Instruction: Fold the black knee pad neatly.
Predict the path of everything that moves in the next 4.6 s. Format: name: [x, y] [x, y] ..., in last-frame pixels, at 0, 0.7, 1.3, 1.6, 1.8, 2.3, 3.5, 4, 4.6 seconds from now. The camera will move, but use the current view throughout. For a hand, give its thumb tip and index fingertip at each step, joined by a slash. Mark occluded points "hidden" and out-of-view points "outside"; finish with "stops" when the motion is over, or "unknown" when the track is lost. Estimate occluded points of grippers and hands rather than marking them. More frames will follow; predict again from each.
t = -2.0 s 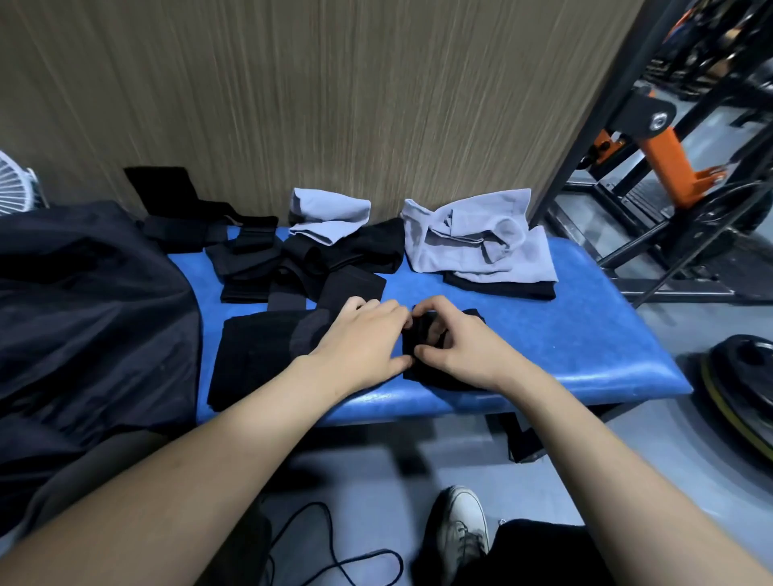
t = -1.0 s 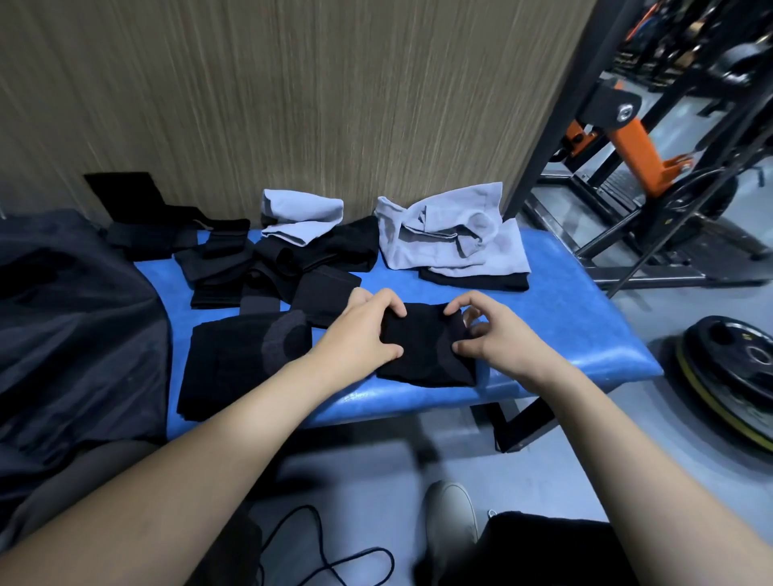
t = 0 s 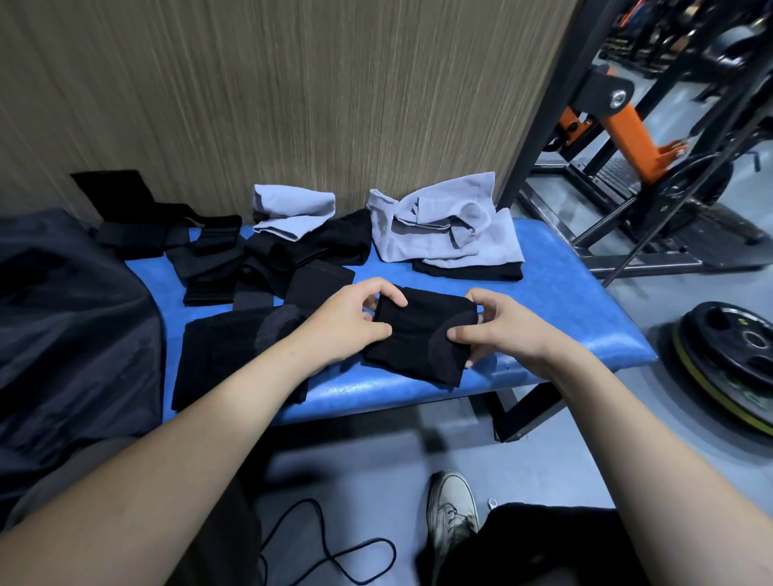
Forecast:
black knee pad: [422, 335] [354, 292] [234, 332] [228, 341] [230, 351] [233, 350] [237, 338] stops
black knee pad: [331, 240] [331, 240] [331, 240] [331, 240] [331, 240] [331, 240] [339, 231] [346, 218] [478, 206]
left hand: [387, 330]/[402, 308] [311, 298]/[312, 268] [199, 347]/[206, 325] [190, 346]/[199, 324] [187, 356]/[199, 334] [202, 359]/[211, 320] [326, 244]/[328, 230] [329, 257]/[332, 247] [437, 289]/[419, 255]
right hand: [451, 338]/[461, 325] [384, 291]/[378, 268] [274, 338]/[267, 316] [275, 343]/[265, 317] [276, 360]/[266, 331] [279, 367]/[271, 320] [347, 244]/[354, 225] [382, 213]/[378, 206] [490, 234]/[485, 220]

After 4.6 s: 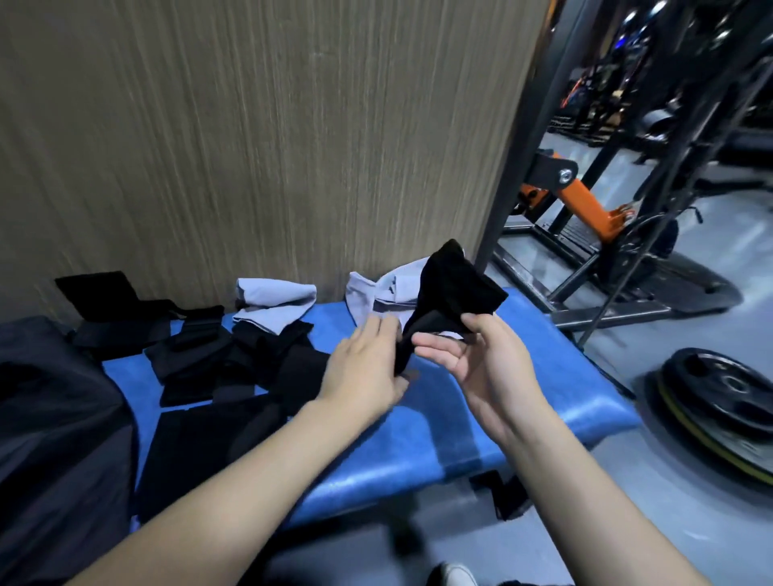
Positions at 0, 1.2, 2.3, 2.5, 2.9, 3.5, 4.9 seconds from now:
black knee pad: [447, 294] [453, 399] [454, 413] stops
left hand: [417, 372]/[396, 340] [394, 416]/[395, 391] [394, 426]/[391, 395] [393, 426]/[393, 397] [391, 426]/[393, 397] [393, 416]/[394, 390] [392, 415]/[394, 389]
right hand: [460, 322]/[454, 310] [513, 393]/[515, 375] [535, 414]/[537, 394] [542, 422]/[542, 399] [539, 423]/[532, 401] [534, 408]/[524, 392] [535, 399]/[530, 395]

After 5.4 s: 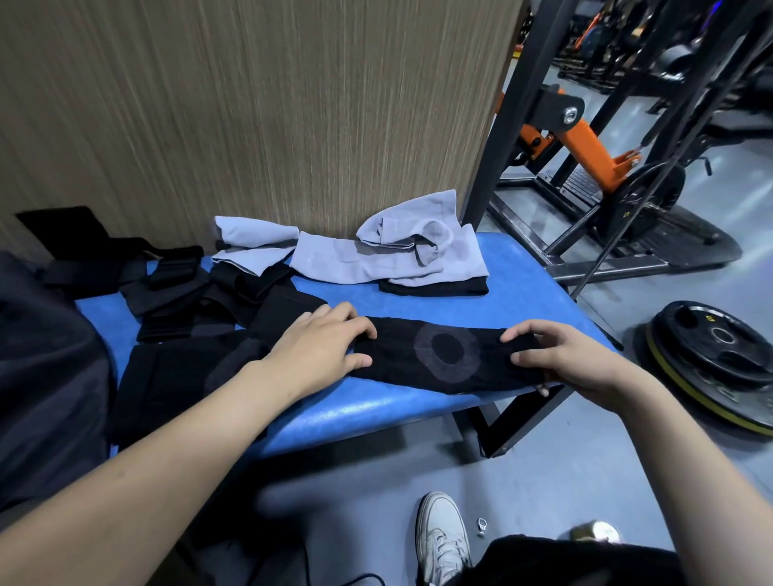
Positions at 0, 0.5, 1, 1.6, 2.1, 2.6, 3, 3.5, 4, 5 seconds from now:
black knee pad: [442, 355] [445, 350] [443, 349] [402, 352] [390, 355] [398, 347] [403, 348] [411, 342] [347, 299] [147, 381]
left hand: [375, 353]/[377, 329] [374, 353]/[377, 328] [375, 351]/[380, 327] [377, 352]/[378, 325] [367, 351]/[370, 301] [373, 339]/[378, 316] [377, 358]/[386, 326] [389, 343]/[399, 311] [324, 296]/[335, 277] [144, 387]/[149, 358]
right hand: [513, 361]/[505, 348] [522, 344]/[517, 336] [507, 335]/[498, 326] [398, 324]/[395, 315] [371, 335]/[369, 316] [428, 359]/[424, 333] [430, 362]/[428, 322] [444, 350]/[436, 317] [389, 311]/[383, 279] [235, 381]/[222, 352]

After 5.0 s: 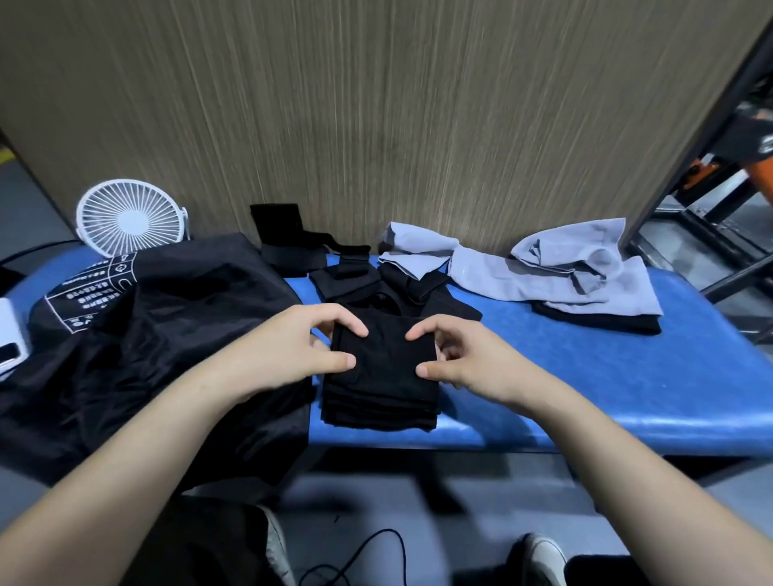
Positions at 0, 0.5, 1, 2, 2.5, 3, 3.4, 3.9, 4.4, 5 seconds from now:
black knee pad: [383, 356] [385, 362] [381, 375] [379, 356] stops
black knee pad: [598, 320] [598, 320] [598, 320] [598, 320] [598, 320] [607, 315] [631, 306] [625, 323] [649, 278] [648, 316]
gray knee pad: [614, 296] [614, 296] [614, 296] [614, 296] [614, 296] [614, 296] [646, 280] [639, 298] [634, 322] [634, 322]
left hand: [359, 361]/[367, 337] [369, 368]/[384, 318] [355, 382]/[374, 330] [414, 334]/[425, 302] [553, 320]/[548, 302] [556, 299]/[561, 288] [568, 282]/[586, 290] [563, 293]/[567, 290] [594, 224]/[598, 222] [552, 312]/[559, 304]
right hand: [419, 372]/[410, 344] [414, 378]/[409, 339] [404, 403]/[400, 357] [467, 368]/[464, 339] [644, 332]/[653, 324] [651, 321]/[639, 309] [688, 295]/[684, 288] [687, 319]/[672, 304] [713, 307]/[709, 297] [739, 365]/[686, 334]

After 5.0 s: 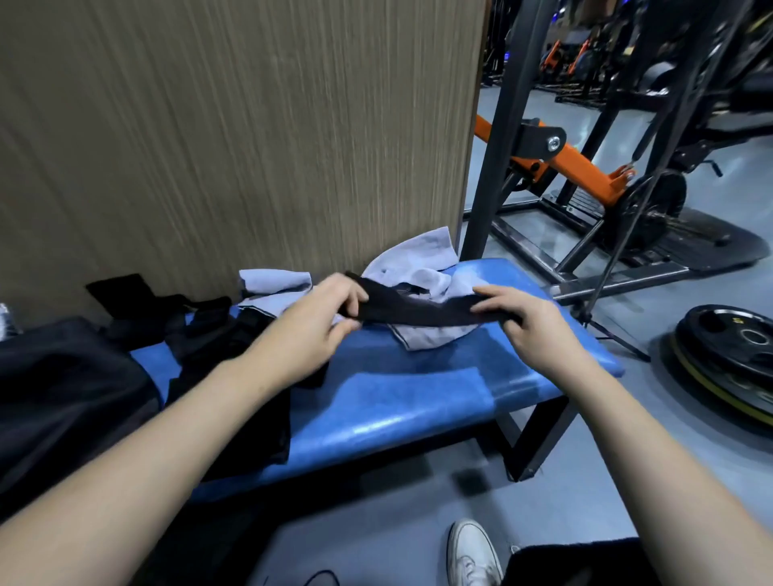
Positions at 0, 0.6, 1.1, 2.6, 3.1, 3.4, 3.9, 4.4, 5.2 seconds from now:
black knee pad: [420, 308] [417, 383] [415, 385] [381, 398] [389, 394] [392, 394] [396, 383] [346, 346] [229, 412]
left hand: [354, 323]/[350, 316] [359, 387]/[360, 372] [355, 391]/[362, 359] [361, 404]/[349, 360] [357, 384]/[351, 377] [366, 397]/[357, 359] [374, 374]/[358, 352] [310, 332]/[300, 322] [188, 424]/[193, 390]
right hand: [515, 327]/[474, 313] [481, 370]/[469, 349] [485, 389]/[478, 355] [368, 385]/[350, 355] [400, 367]/[399, 343] [403, 385]/[410, 355] [415, 356]/[426, 350] [377, 327]/[386, 301] [251, 417]/[246, 380]

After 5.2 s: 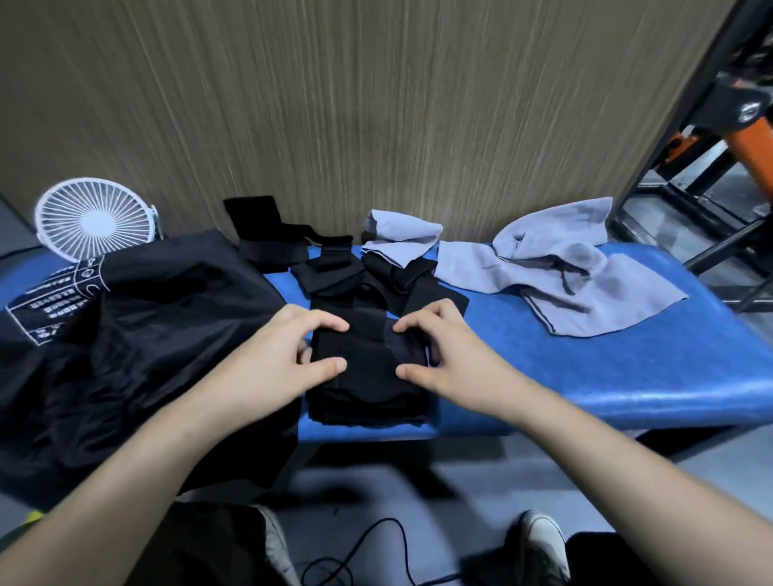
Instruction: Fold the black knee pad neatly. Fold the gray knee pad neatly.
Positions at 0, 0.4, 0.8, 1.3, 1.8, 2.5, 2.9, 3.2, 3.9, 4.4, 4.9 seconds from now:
black knee pad: [370, 360] [371, 362] [366, 374] [359, 382] [332, 338] stops
gray knee pad: [604, 298] [604, 298] [604, 298] [604, 298] [604, 298] [604, 298] [624, 295] [621, 296] [573, 370] [565, 379] [567, 379]
left hand: [343, 366]/[351, 332] [359, 358]/[371, 303] [343, 374]/[352, 312] [341, 389]/[344, 328] [320, 353]/[323, 299] [584, 342]/[574, 309] [582, 323]/[573, 315] [578, 312]/[565, 315] [517, 389]/[491, 390] [501, 383]/[497, 338] [502, 384]/[491, 348]
right hand: [399, 372]/[395, 332] [393, 369]/[390, 312] [379, 397]/[381, 328] [372, 401]/[375, 336] [350, 367]/[363, 311] [680, 329]/[689, 307] [654, 310]/[663, 289] [665, 306]/[651, 285] [688, 405]/[646, 373] [636, 401]/[626, 360] [633, 404]/[636, 362]

